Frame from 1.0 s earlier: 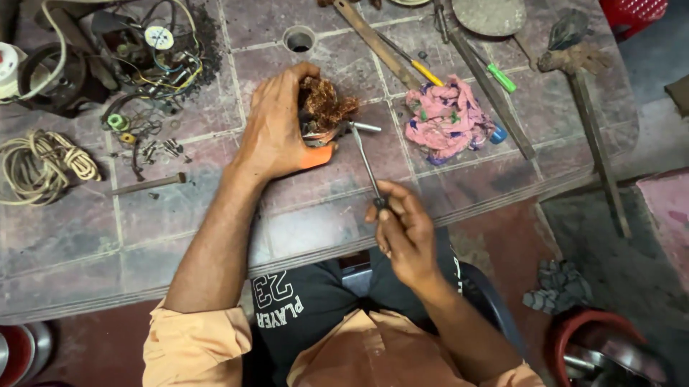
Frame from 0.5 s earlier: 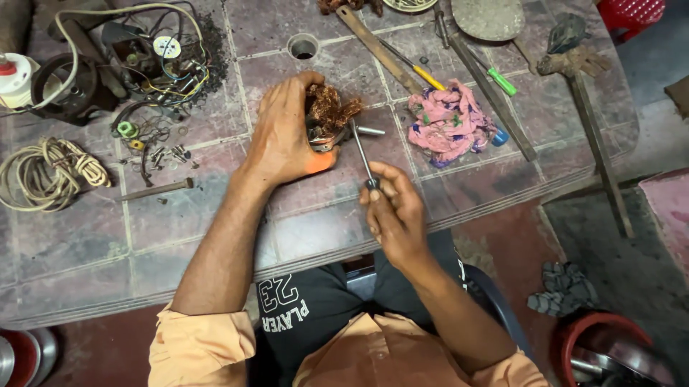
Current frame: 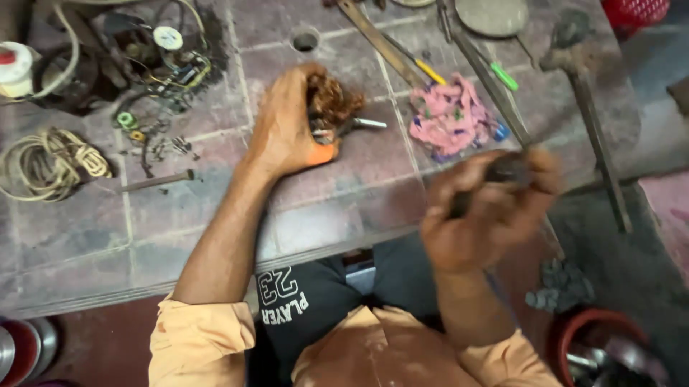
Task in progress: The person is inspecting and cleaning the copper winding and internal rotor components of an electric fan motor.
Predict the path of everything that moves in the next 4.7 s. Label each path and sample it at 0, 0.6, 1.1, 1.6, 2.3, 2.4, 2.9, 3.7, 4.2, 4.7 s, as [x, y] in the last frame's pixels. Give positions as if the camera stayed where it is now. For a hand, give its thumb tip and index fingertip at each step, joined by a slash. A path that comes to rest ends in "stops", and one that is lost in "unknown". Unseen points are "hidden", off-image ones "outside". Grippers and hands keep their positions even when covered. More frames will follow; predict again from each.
fan motor with copper winding: [328, 110] [339, 113] [318, 130] [313, 134] [315, 129] [316, 128] [310, 133] [307, 128] [305, 126] [295, 122]
black-handled screwdriver: [490, 181] [406, 165] [388, 179] [379, 188] [362, 184] [371, 190] [365, 174] [367, 176] [343, 156] [322, 141]
left hand: [332, 142]/[314, 79] [363, 124]/[339, 103] [329, 143]/[334, 122] [299, 132]/[310, 121] [340, 174]/[314, 67] [335, 175]/[320, 80] [327, 178]/[321, 89] [327, 179]/[321, 87] [328, 176]/[320, 84] [319, 169]/[310, 89]
right hand: [457, 174]/[485, 142] [412, 191]/[413, 169] [401, 205]/[399, 180] [390, 206]/[388, 187] [364, 197]/[364, 182] [375, 205]/[375, 188] [368, 186]/[369, 166] [378, 195]/[377, 175] [352, 175]/[354, 159] [339, 160]/[342, 145]

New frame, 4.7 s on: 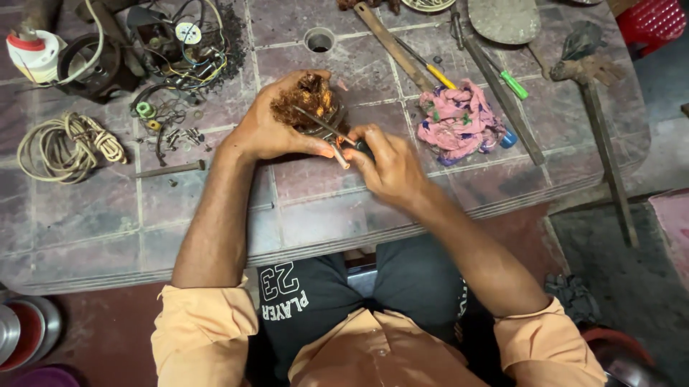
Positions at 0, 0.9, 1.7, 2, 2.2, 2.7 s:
fan motor with copper winding: [311, 111] [334, 110] [356, 128] [344, 131] [325, 128] [323, 124]
black-handled screwdriver: [336, 133] [375, 94] stops
left hand: [331, 158]/[327, 80] [372, 134]/[334, 43] [382, 126]/[360, 120] [342, 76]/[334, 102] [310, 49]/[319, 80] [320, 86]/[314, 78]
right hand: [351, 151]/[356, 137] [379, 135]/[393, 97] [371, 147]/[380, 141] [360, 145]/[377, 113] [344, 155]/[359, 100] [346, 145]/[351, 92]

